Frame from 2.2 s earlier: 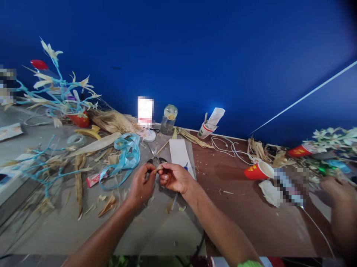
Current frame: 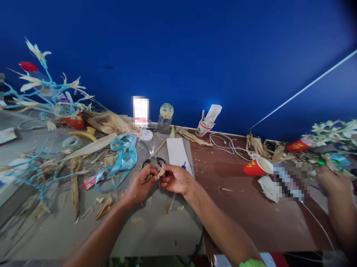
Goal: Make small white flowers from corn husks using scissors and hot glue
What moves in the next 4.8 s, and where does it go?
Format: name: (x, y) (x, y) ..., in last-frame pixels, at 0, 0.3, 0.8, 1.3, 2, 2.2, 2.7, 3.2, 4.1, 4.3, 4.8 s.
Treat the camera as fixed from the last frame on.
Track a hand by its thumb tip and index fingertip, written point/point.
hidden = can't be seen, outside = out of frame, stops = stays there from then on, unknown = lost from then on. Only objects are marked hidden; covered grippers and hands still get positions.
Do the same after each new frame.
small corn husk petal: (161, 173) (162, 173) (162, 170) (154, 162) (152, 162) (155, 163) (151, 160) (160, 155) (160, 155) (159, 155) (155, 158)
left hand: (158, 176)/(158, 179) (158, 177)/(159, 180) (156, 175)/(155, 178) (154, 171)/(152, 171) (152, 169)/(151, 169) (153, 169)/(151, 169) (154, 170)/(152, 168) (150, 166)/(150, 166) (150, 165)/(148, 163) (150, 166)/(149, 166) (154, 169)/(155, 167)
right hand: (162, 166)/(164, 172) (163, 166)/(167, 170) (175, 155)/(177, 162) (156, 173)/(158, 170) (156, 173)/(156, 170) (156, 172)/(157, 171) (151, 175)/(152, 174) (159, 168)/(159, 170) (159, 168)/(159, 170) (159, 169)/(158, 170) (156, 171)/(155, 173)

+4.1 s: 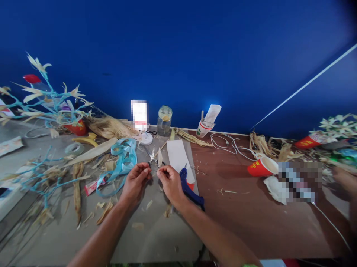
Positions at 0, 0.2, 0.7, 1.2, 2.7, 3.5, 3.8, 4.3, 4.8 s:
small corn husk petal: (160, 158) (158, 159) (154, 162) (152, 164) (143, 163) stops
blue hot glue gun: (186, 183) (186, 183) (186, 183) (186, 183) (185, 182) (166, 180) (165, 180) stops
left hand: (149, 169)/(148, 167) (149, 169)/(149, 169) (154, 173)/(155, 171) (153, 173)/(152, 172) (144, 171)/(146, 173) (144, 170)/(147, 167) stops
right hand: (159, 171)/(159, 173) (159, 172)/(158, 174) (155, 174)/(155, 177) (153, 177)/(152, 181) (188, 196)/(179, 189) (163, 192)/(161, 183) (163, 192)/(161, 184) stops

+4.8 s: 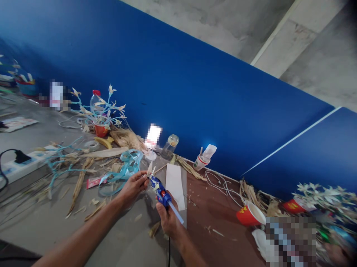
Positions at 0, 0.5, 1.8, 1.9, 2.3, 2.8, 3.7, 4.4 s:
small corn husk petal: (150, 169) (149, 169) (149, 168) (148, 168) (150, 170) (153, 172) (143, 164) (142, 163)
blue hot glue gun: (161, 194) (159, 194) (169, 189) (170, 190) (169, 194) (167, 199) (167, 202) (167, 202)
left hand: (149, 174)/(151, 174) (149, 174)/(151, 175) (150, 176)/(152, 178) (150, 176)/(151, 178) (150, 177)/(151, 181) (151, 180)/(148, 187) (145, 171)/(146, 172) (145, 173)/(144, 174)
right hand: (159, 203)/(157, 197) (158, 205)/(156, 200) (167, 195)/(171, 190) (167, 197)/(171, 191) (170, 203)/(172, 195) (168, 208)/(171, 197) (160, 181)/(158, 182) (164, 171)/(163, 171)

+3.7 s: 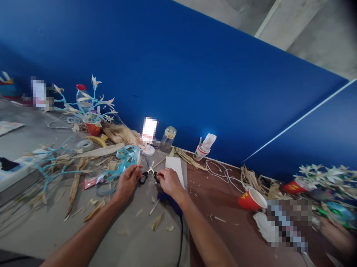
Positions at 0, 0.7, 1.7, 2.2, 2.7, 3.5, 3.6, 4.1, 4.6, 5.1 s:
small corn husk petal: (139, 161) (137, 160) (142, 163) (141, 163) (141, 165) (140, 165) (140, 165) (142, 171) stops
tangled light blue ribbon: (124, 161) (124, 161) (124, 161) (124, 161) (124, 161) (124, 161) (124, 161) (124, 167) (114, 159) (114, 159)
left hand: (141, 168)/(143, 168) (142, 169)/(142, 170) (146, 173)/(145, 175) (145, 172)/(145, 175) (145, 174)/(144, 178) (144, 173)/(144, 178) (144, 173)/(143, 178) (144, 177)/(147, 178) stops
right hand: (159, 176)/(156, 177) (162, 165)/(162, 165) (173, 149)/(173, 151) (157, 153)/(155, 152) (148, 151)/(146, 151) (156, 151)/(151, 146) (158, 148)/(154, 143) (134, 161)/(133, 153) (121, 140)/(118, 136) (132, 152)/(128, 152)

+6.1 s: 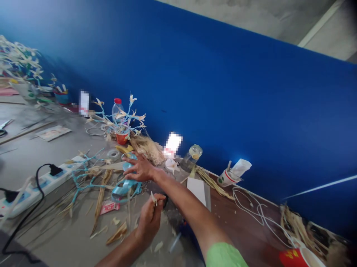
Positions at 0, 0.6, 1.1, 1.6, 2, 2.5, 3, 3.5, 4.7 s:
small corn husk petal: (153, 198) (152, 193) (151, 191) (152, 189) (152, 188) (162, 188) (161, 202) (167, 210) (159, 187)
tangled light blue ribbon: (128, 180) (149, 179) (141, 186) (147, 175) (154, 169) (153, 177) (153, 177) (130, 167) (116, 172)
large pale corn husk: (113, 166) (113, 166) (129, 163) (149, 144) (207, 159) hidden (173, 188) (148, 165) (183, 191)
left hand: (160, 201)/(164, 200) (161, 197)/(163, 197) (159, 196)/(161, 194) (159, 195)/(161, 193) (161, 196)/(162, 193) (168, 199)/(168, 189) (168, 210)/(171, 207) (171, 216)/(176, 215) (173, 203)/(170, 198)
right hand: (126, 178)/(125, 174) (156, 172)/(156, 167) (135, 168)/(132, 161) (145, 150)/(144, 151) (189, 151)/(188, 150) (216, 170)/(203, 170) (163, 174)/(165, 178) (144, 147)/(145, 151) (174, 185)/(170, 187)

